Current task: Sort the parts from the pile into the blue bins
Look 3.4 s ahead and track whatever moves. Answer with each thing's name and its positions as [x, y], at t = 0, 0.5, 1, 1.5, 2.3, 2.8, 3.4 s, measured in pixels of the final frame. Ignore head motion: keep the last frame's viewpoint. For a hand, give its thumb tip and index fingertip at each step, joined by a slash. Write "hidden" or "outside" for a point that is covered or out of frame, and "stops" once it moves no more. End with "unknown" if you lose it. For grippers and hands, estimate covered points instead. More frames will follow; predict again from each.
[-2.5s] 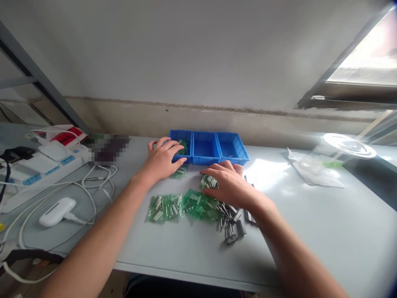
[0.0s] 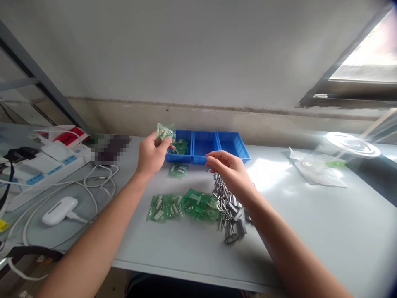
small green bag of metal parts: [165, 133] [170, 143] [178, 139] [183, 144] stops
small green bag of metal parts: [179, 171] [179, 171] [179, 171] [179, 171] [179, 171] [187, 172] [189, 167]
left hand: [173, 138]/[172, 137] [171, 145]/[172, 132] [172, 141]/[176, 140] [186, 153]/[184, 152] [184, 149]/[185, 155] [197, 170]/[198, 169] [199, 162]/[196, 169]
right hand: [207, 157]/[204, 159] [210, 170]/[202, 168] [210, 173]/[203, 173] [214, 174]/[207, 174] [207, 174]/[201, 169] [206, 171]/[202, 173] [203, 168]/[204, 172]

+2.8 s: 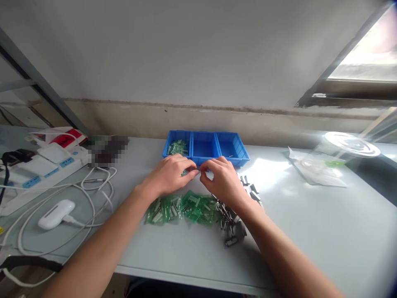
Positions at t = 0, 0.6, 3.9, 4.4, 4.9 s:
small green bag of metal parts: [185, 173] [188, 168] [172, 166] [200, 167] [202, 163]
left hand: [196, 171]/[197, 171] [198, 163]/[195, 170] [169, 161]/[164, 168] [191, 162]/[189, 171] [203, 167]/[197, 170]
right hand: [205, 173]/[201, 174] [202, 170]/[203, 174] outside [197, 174]/[206, 181] [201, 173]/[207, 179]

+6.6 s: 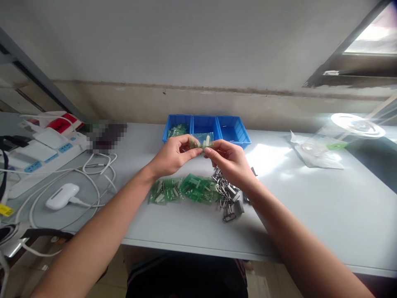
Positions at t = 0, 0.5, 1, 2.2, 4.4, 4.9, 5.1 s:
small green bag of metal parts: [203, 142] [172, 115] [178, 130] stops
small green bag of metal parts: [172, 190] [172, 190] [174, 189] [192, 158] [187, 130] stops
left hand: [204, 149]/[198, 152] [166, 122]/[171, 117] [180, 136]/[175, 121] [199, 145]/[201, 148] [187, 133]/[190, 135] stops
right hand: [204, 149]/[206, 156] [188, 179]/[184, 171] [178, 196]/[178, 182] [202, 154]/[198, 158] unknown

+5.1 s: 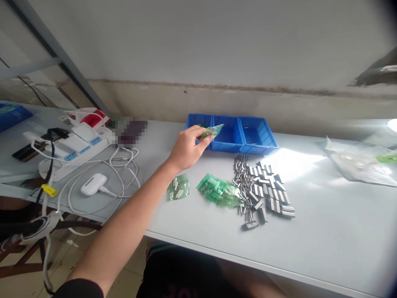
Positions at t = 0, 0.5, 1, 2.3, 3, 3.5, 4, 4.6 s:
small green bag of metal parts: [212, 132] [222, 138] [235, 145] [208, 136] stops
darker green bag of metal parts: [212, 186] [212, 186] [212, 186] [210, 181] [211, 174] [220, 166] [224, 158] [220, 152]
left hand: [212, 136]/[214, 137] [219, 141]/[218, 139] [227, 149]/[223, 142] [210, 140]/[207, 135] [212, 142]/[213, 139] [221, 146]/[219, 150] [218, 144]/[221, 143] [219, 145]/[224, 143]

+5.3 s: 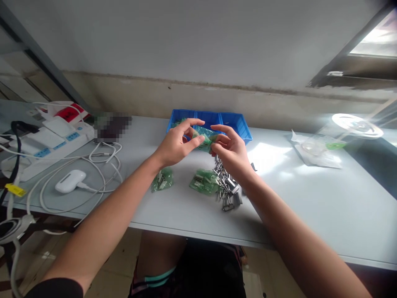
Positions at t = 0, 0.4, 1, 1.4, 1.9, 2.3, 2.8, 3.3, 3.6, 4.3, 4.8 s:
darker green bag of metal parts: [205, 137] [203, 136] [204, 137] [205, 138] [205, 138] [187, 124] [188, 130] stops
left hand: [203, 138]/[205, 125] [200, 143]/[205, 117] [200, 144]/[207, 122] [200, 145]/[208, 123] [199, 140]/[204, 119] [174, 120]/[184, 116] [181, 132]/[187, 128] [185, 134]/[189, 131] [188, 134]/[193, 131] [188, 130]/[193, 128] [189, 131]/[194, 128]
right hand: [213, 147]/[211, 129] [208, 144]/[210, 129] [209, 147]/[209, 131] [209, 148]/[209, 131] [211, 146]/[210, 129] [192, 181]/[191, 175] [193, 180]/[191, 178] [194, 185]/[189, 176] [193, 178]/[185, 171] [192, 175]/[192, 164] [191, 175]/[192, 165]

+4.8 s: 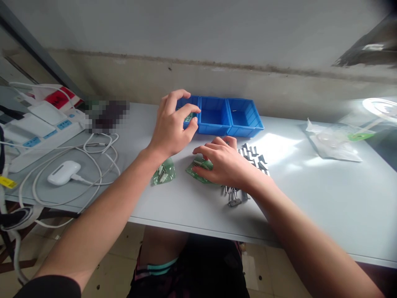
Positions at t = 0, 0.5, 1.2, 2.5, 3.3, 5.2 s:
small green bag of metal parts: [200, 169] [202, 154] [215, 129] [188, 114] [190, 118] [190, 118]
left hand: [192, 118]/[198, 114] [196, 113]/[200, 116] [208, 133]/[207, 136] [188, 120]/[190, 113] [194, 123]/[192, 114] [196, 123]/[199, 116]
right hand: [195, 168]/[195, 156] [198, 156]/[191, 144] [213, 134]/[211, 119] [224, 129]/[216, 126] [187, 226]/[176, 218] unknown

